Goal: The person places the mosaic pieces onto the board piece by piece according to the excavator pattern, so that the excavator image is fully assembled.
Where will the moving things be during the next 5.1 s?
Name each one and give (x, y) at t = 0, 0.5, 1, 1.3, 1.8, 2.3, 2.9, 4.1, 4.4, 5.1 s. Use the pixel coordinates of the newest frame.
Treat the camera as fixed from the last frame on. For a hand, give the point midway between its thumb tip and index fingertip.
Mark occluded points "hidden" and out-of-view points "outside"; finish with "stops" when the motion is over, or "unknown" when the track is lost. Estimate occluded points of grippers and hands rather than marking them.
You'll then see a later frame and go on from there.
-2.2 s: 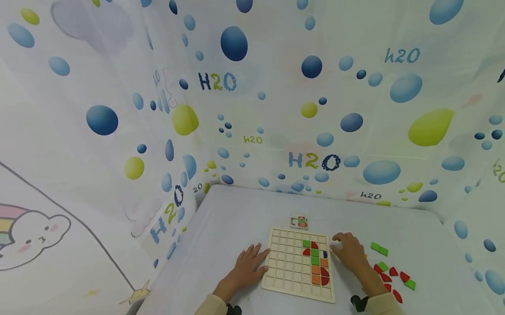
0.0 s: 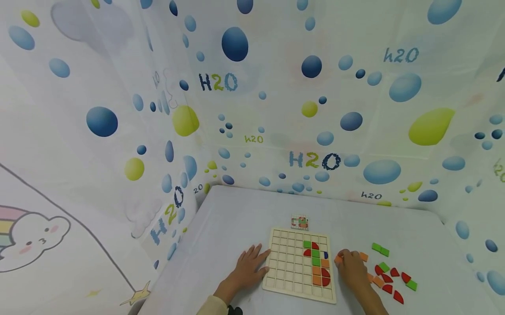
orange square tile: (339, 260) (313, 256) (307, 261) stops
orange square tile: (364, 257) (364, 257) (364, 257) (364, 257) (364, 257) (362, 256) (361, 255) (313, 263) (307, 267) (306, 269)
right hand: (332, 259) (305, 254) (298, 262) (299, 263) (308, 260) (348, 251) (356, 255) (306, 261) (299, 268) (297, 271)

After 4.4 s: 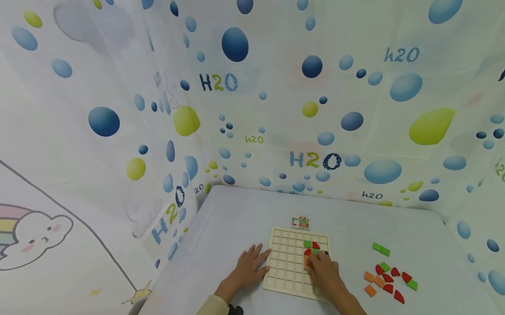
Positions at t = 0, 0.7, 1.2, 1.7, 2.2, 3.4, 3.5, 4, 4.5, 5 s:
green square tile: (385, 251) (385, 251) (385, 251) (385, 251) (385, 251) (386, 251) (385, 252) (369, 253) (352, 255) (332, 258)
right hand: (300, 267) (297, 271) (298, 271) (299, 271) (301, 271) (378, 252) (377, 253) (362, 254) (345, 257) (324, 259)

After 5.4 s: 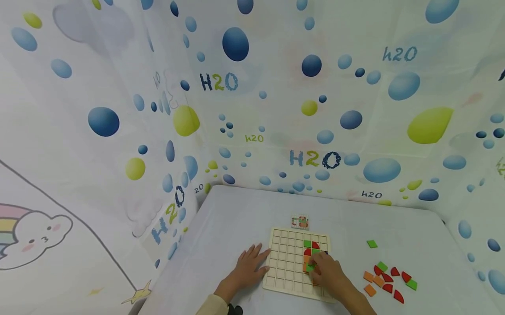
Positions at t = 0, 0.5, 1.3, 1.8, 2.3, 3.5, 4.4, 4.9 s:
green square tile: (310, 269) (306, 276) stops
red quarter-circle tile: (378, 270) (378, 270) (378, 270) (378, 270) (378, 270) (375, 267) (370, 268) (363, 262)
right hand: (303, 270) (300, 279) (299, 282) (301, 282) (318, 275) (367, 268) (363, 268) (357, 263)

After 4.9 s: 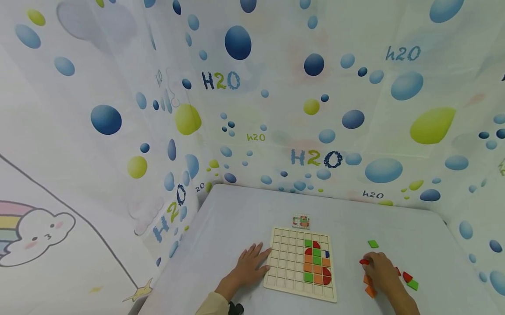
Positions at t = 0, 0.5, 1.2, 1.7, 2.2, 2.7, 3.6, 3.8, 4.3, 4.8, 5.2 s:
red quarter-circle tile: (365, 262) (353, 253) (318, 239) (302, 241) stops
right hand: (358, 263) (346, 253) (311, 239) (295, 242) (294, 243) (295, 245) (293, 244) (297, 244) (354, 231) (366, 243) (362, 242)

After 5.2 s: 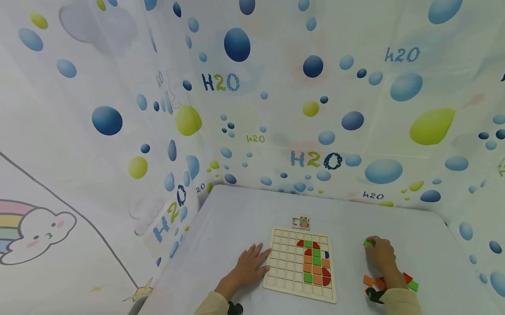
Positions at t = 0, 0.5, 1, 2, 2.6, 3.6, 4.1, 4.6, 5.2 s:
green square tile: (368, 244) (350, 243) (331, 241) (300, 251) stops
right hand: (361, 243) (344, 242) (323, 242) (293, 256) (292, 253) (293, 253) (322, 249) (368, 261) (365, 262)

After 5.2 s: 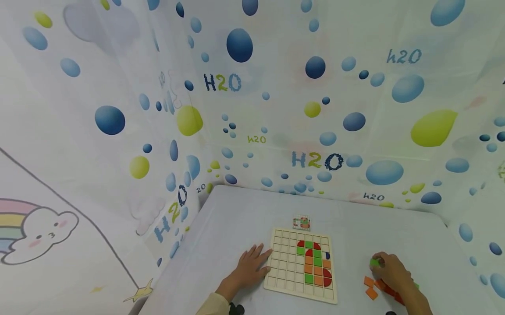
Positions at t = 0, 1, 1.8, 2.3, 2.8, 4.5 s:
green square tile: (375, 262) (348, 256) (301, 259) stops
right hand: (365, 263) (339, 256) (295, 260) stops

